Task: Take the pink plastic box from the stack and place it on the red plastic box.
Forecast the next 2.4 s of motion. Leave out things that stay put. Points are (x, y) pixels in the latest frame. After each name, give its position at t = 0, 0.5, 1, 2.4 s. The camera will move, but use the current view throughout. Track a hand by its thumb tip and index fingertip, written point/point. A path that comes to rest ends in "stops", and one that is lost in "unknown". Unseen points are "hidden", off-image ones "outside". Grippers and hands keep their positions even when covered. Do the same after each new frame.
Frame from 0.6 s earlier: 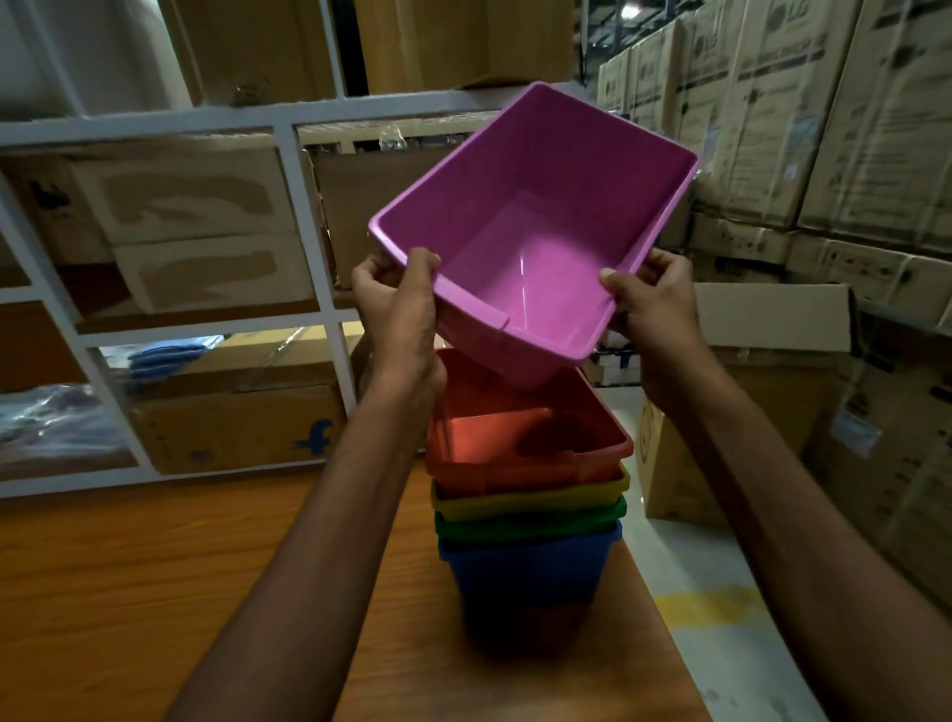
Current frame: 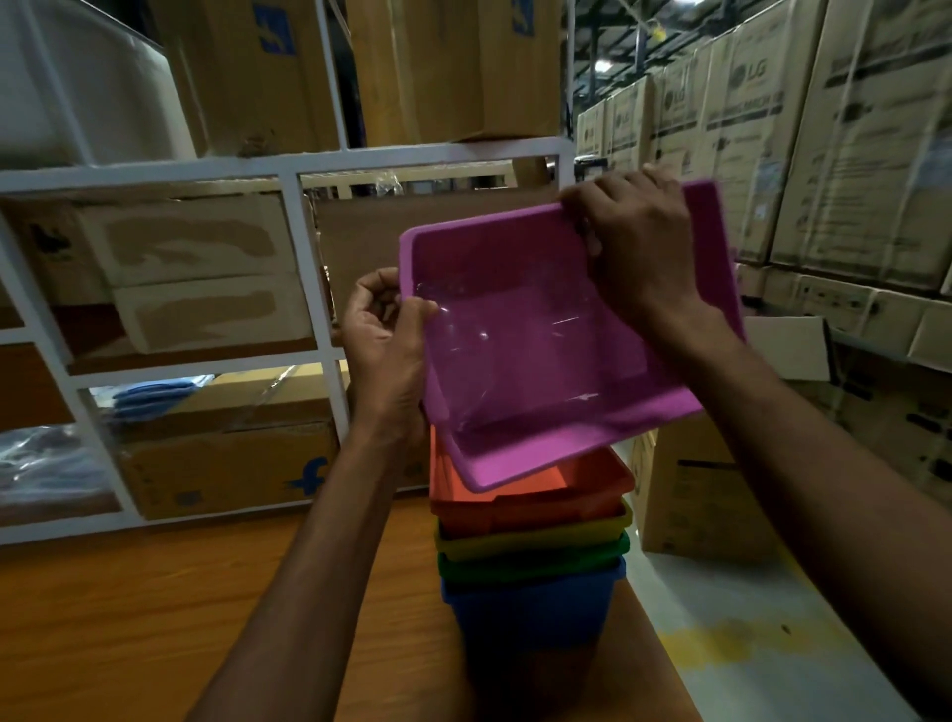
pink plastic box: (562, 335) (500, 265) (511, 269) (521, 425)
left hand: (427, 302)/(410, 276) (383, 281)/(317, 265) (407, 301)/(394, 278) (440, 396)/(438, 400)
right hand: (588, 212)/(569, 194) (624, 212)/(611, 192) (609, 262)/(617, 251) (580, 386)/(580, 396)

